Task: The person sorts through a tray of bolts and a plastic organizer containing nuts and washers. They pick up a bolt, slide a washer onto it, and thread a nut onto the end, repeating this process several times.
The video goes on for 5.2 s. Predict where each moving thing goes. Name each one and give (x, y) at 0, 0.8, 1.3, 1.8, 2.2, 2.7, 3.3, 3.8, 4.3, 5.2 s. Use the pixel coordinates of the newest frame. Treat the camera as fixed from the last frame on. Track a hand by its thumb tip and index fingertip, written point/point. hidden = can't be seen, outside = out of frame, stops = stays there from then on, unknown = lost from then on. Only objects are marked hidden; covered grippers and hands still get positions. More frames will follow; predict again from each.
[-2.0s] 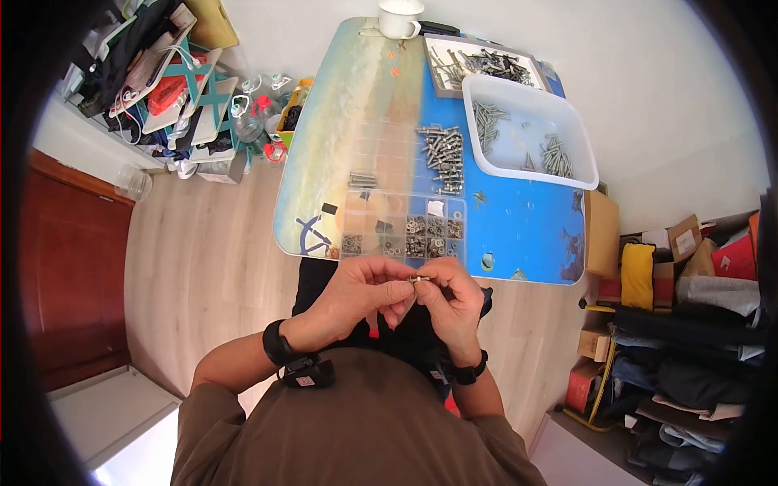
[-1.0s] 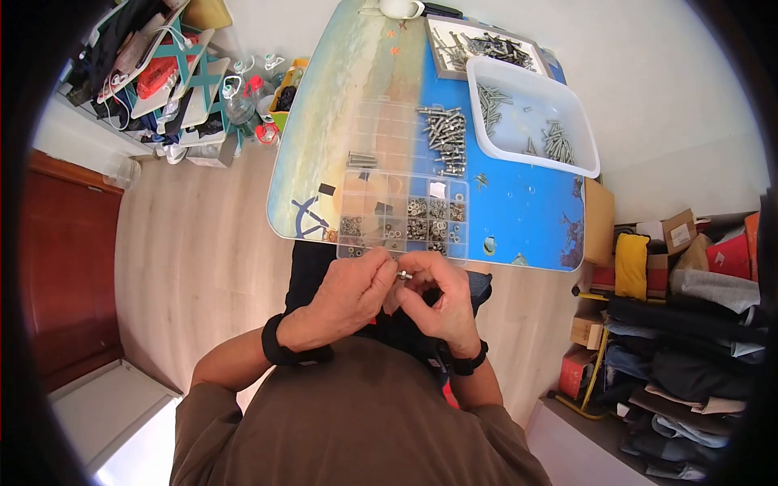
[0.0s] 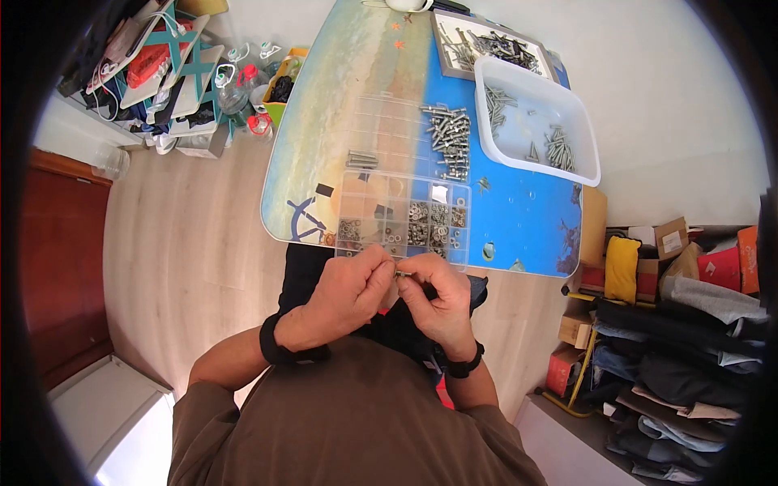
silver bolt: (400, 273) (397, 271) (399, 261) (402, 266) (401, 264) (401, 257) (404, 249) (405, 244) (406, 253) (404, 257)
small steel nut: (401, 273) (400, 271) (403, 268) (406, 266) hidden hidden hidden hidden (411, 255) (409, 257)
left hand: (391, 268)/(385, 274) (386, 259)/(374, 282) (390, 255)/(380, 282) (394, 255)/(381, 282) (394, 253)/(378, 277) (389, 244)/(376, 265) (397, 240)/(388, 247) (397, 243)/(392, 244) (397, 245)/(389, 252) (393, 245)/(385, 255)
right hand: (400, 277)/(401, 263) (397, 276)/(397, 263) (402, 269)/(402, 254) (403, 271)/(401, 259) (403, 265)/(404, 252) (401, 265)/(404, 250) (409, 251)/(408, 249) (408, 249)/(409, 244) (407, 260)/(411, 242) (403, 265)/(409, 250)

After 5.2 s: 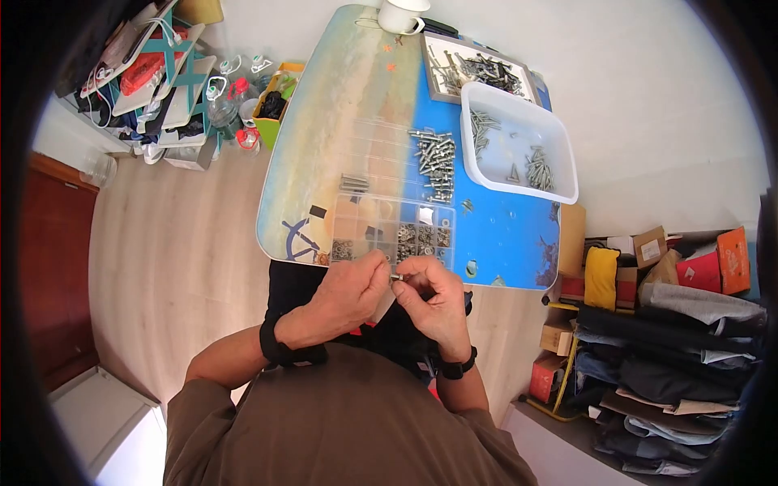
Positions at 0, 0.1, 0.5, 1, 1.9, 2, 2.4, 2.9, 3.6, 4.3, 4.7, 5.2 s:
silver bolt: (395, 277) (396, 273) (398, 276) (395, 277) (398, 271) (397, 271) (401, 272) (401, 272) (402, 272) (366, 204) (347, 169) (355, 178)
small steel nut: (400, 277) (403, 274) (402, 277) hidden hidden hidden hidden (446, 256) hidden hidden hidden hidden
left hand: (385, 266)/(377, 274) (385, 265)/(376, 274) (391, 270)/(381, 278) (390, 266)/(380, 279) (394, 260)/(382, 270) (395, 259)/(382, 270) (395, 258)/(381, 270) (384, 244)/(373, 262) (395, 260)/(384, 276) (356, 203)/(353, 218) (337, 161)/(337, 163) (342, 173)/(344, 166)
right hand: (394, 284)/(400, 270) (395, 283)/(399, 270) (402, 281)/(405, 268) (402, 282)/(403, 269) (399, 276)/(403, 267) (400, 277)/(404, 269) (410, 276)/(418, 270) (449, 257)/(455, 252) (397, 278)/(402, 258) (449, 260)/(455, 246) (451, 228)/(454, 216) (445, 224)/(451, 214)

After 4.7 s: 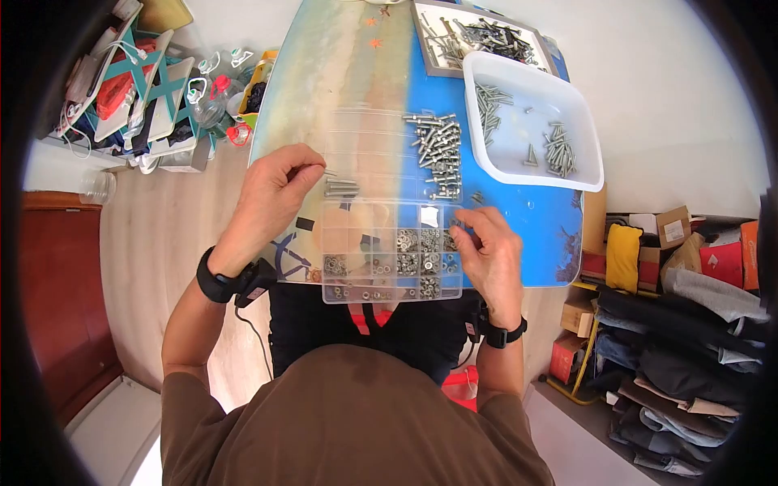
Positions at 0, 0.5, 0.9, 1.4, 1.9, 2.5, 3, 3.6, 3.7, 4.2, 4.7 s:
silver bolt: hidden hidden (442, 196) (442, 196) (440, 195) (412, 298) (395, 331) (389, 372) (388, 374) (386, 383) (393, 356)
left hand: (317, 167)/(318, 168) (326, 178)/(329, 169) (323, 180)/(327, 168) (310, 186)/(314, 157) (302, 191)/(303, 159) (395, 308)/(409, 301) (390, 335)/(387, 329) (386, 378)/(380, 369) (384, 382)/(380, 373) (380, 387)/(377, 381) (384, 364)/(384, 358)
right hand: (458, 231)/(461, 217) (451, 227)/(458, 214) (461, 231)/(468, 212) (459, 208)/(456, 190) (458, 203)/(460, 195) (406, 312)/(418, 311) (404, 342)/(405, 325) (389, 374)/(388, 370) (388, 377)/(387, 373) (388, 383)/(390, 385) (395, 350)/(389, 346)

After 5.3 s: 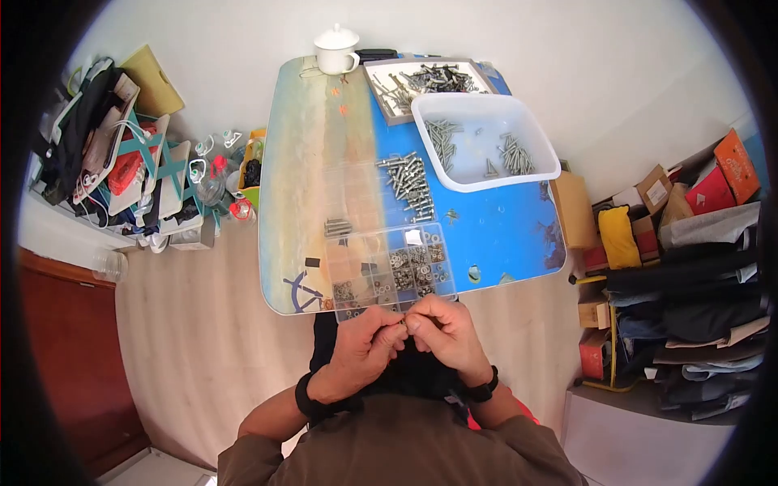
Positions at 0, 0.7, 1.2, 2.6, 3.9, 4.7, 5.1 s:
silver bolt: (404, 320) (393, 306) (409, 309) (410, 317) stops
small steel nut: hidden (394, 305) (413, 307) (408, 316) stops
left hand: (400, 325)/(401, 322) (390, 311)/(390, 308) (402, 315)/(402, 311) (402, 323)/(402, 309) (399, 316)/(395, 333) stops
right hand: (410, 319)/(409, 319) (404, 303)/(403, 299) (411, 312)/(410, 303) (412, 321)/(412, 312) stops

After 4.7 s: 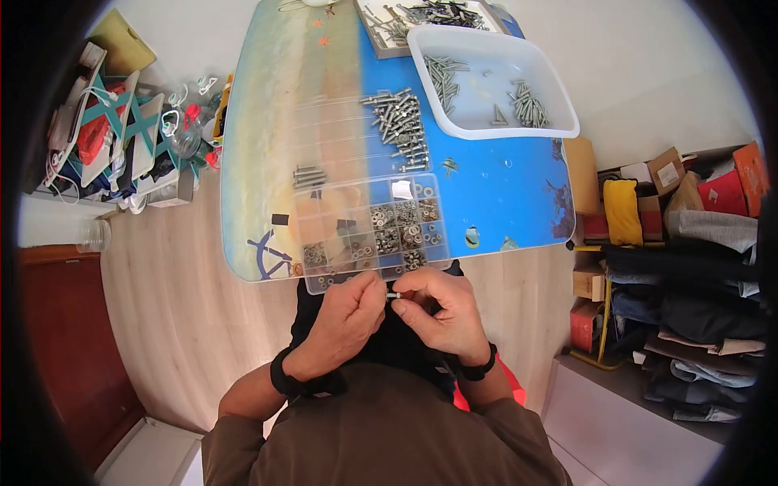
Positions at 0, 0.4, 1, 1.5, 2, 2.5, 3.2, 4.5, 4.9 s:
silver bolt: (393, 295) (392, 294) (394, 293) (404, 285) (403, 279) (408, 278) (401, 273) (393, 276) (393, 266)
small steel nut: (397, 295) (397, 294) (400, 294) (410, 288) (413, 284) (417, 280) (423, 273) hidden hidden
left hand: (381, 283)/(376, 307) (381, 284)/(375, 306) (384, 282)/(376, 303) (394, 274)/(384, 298) (395, 266)/(388, 294) (398, 266)/(390, 294) (392, 255)/(385, 289) (381, 265)/(377, 288) (382, 265)/(373, 281)
right hand: (395, 305)/(397, 288) (392, 303)/(396, 284) (394, 302)/(398, 286) (404, 293)/(411, 282) (405, 288)/(411, 279) (417, 287)/(419, 281) (422, 272)/(436, 268) (391, 283)/(387, 266) (386, 277)/(385, 258)

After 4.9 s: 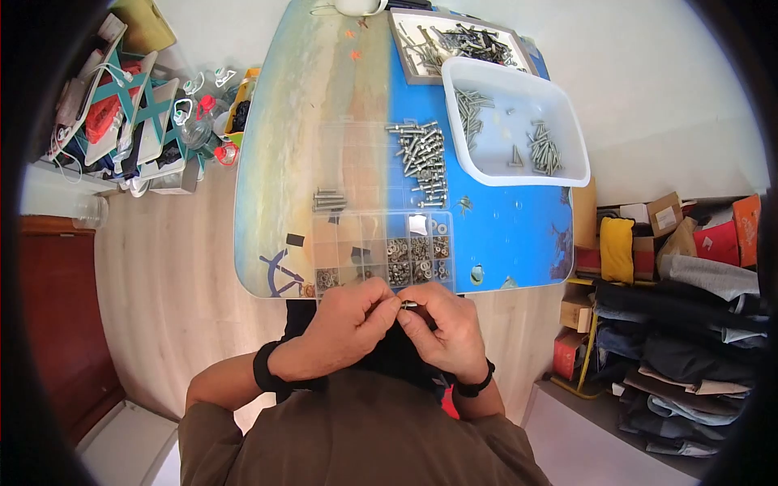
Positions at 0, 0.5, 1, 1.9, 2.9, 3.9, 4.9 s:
silver bolt: (407, 304) (396, 312) (336, 234) (326, 188) stops
left hand: (397, 302)/(386, 314) (390, 298)/(381, 327) (328, 245)/(326, 251) (313, 189)/(311, 183) (306, 187)/(311, 177) (284, 209)/(289, 172) unknown
right hand: (399, 313)/(402, 296) (398, 316)/(402, 301) (456, 265)/(458, 249) (440, 231)/(446, 220) (445, 213)/(445, 199) (445, 203)/(443, 195) (442, 197)/(443, 189)

